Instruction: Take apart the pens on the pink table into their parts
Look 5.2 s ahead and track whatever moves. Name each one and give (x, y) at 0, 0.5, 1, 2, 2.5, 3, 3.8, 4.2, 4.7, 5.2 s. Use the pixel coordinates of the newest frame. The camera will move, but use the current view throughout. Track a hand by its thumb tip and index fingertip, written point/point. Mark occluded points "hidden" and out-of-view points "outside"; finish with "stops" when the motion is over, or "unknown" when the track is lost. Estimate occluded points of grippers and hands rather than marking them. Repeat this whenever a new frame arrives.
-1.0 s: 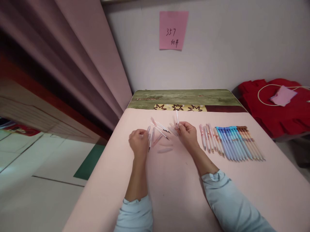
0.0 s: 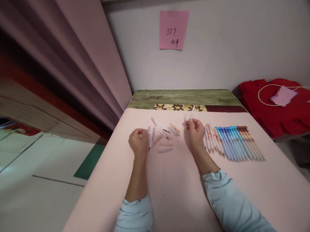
pen lower barrel with white refill: (191, 116) (188, 117) (184, 118) (177, 120) (177, 120) (177, 121) (164, 132) (163, 132) stops
translucent pinkish pen upper barrel: (153, 135) (153, 135) (153, 135) (153, 135) (153, 134) (153, 134) (144, 126) (147, 126) (149, 126) (149, 126)
left hand: (146, 131)/(146, 133) (163, 145)/(168, 143) (163, 146)/(166, 145) (146, 133)/(147, 135) (155, 135)/(152, 134) (153, 135)/(153, 137) (148, 126)/(148, 129) (151, 127)/(150, 129) (154, 128)/(154, 126) (154, 128)/(155, 127)
right hand: (190, 120)/(188, 121) (188, 120)/(187, 121) (185, 120)/(181, 121) (179, 124)/(177, 125) (179, 124)/(176, 125) (179, 124)/(176, 125) (168, 137)/(167, 135) (167, 137)/(166, 135) (166, 134)/(166, 131) (170, 128)/(169, 137)

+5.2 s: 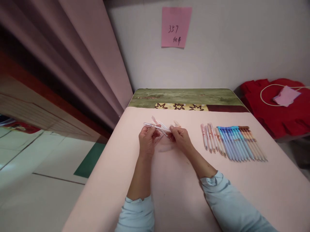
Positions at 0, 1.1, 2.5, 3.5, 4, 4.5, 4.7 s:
right hand: (171, 127)/(170, 137) (167, 131)/(167, 134) (166, 133)/(166, 136) stops

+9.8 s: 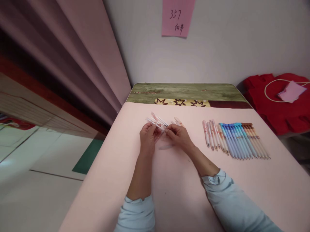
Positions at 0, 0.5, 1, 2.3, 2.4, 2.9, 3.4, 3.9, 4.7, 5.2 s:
pen lower barrel with white refill: (162, 128) (161, 127) (161, 127) (161, 127) (161, 127) (161, 127) (195, 125) (215, 132) (206, 134) (206, 134)
translucent pinkish pen upper barrel: (152, 122) (151, 121) (150, 121) (149, 121) (148, 121) (151, 120) (194, 117) (216, 124) (206, 123) (206, 123)
translucent greyish pen upper barrel: hidden hidden hidden hidden hidden hidden hidden (148, 128) (147, 125) (136, 123)
left hand: (157, 124)/(156, 125) (158, 123)/(156, 126) (158, 123)/(156, 125) (156, 123)/(156, 123) (156, 123)/(156, 123) (158, 124)/(157, 126) (149, 122)/(149, 122) (142, 124)/(141, 125) (146, 131)/(145, 130) (136, 127)/(136, 125)
right hand: (166, 130)/(166, 133) (165, 131)/(166, 129) (166, 130)/(167, 128) (165, 130)/(167, 130) (164, 131)/(167, 129) (164, 130)/(165, 132) (196, 131)/(199, 134) (224, 126)/(219, 130) (198, 118)/(191, 121) (185, 122)/(183, 124)

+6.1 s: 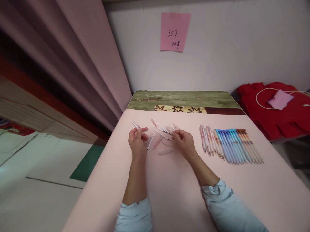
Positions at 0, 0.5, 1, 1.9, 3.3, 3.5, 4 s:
translucent greyish pen upper barrel: (137, 127) (138, 126) (146, 131) hidden (152, 133) stops
white ink refill: (151, 142) (151, 142) (151, 142) (151, 134) (145, 133) stops
translucent pen grip section: (170, 131) (175, 128) (172, 129) (172, 130) (165, 140) stops
left hand: (142, 129)/(139, 129) (144, 129)/(140, 131) (145, 136)/(145, 136) (157, 139)/(156, 140) (141, 128)/(143, 129) stops
right hand: (173, 134)/(172, 137) (177, 132)/(177, 133) (174, 133)/(175, 134) (174, 132)/(175, 134) (167, 143)/(168, 144) stops

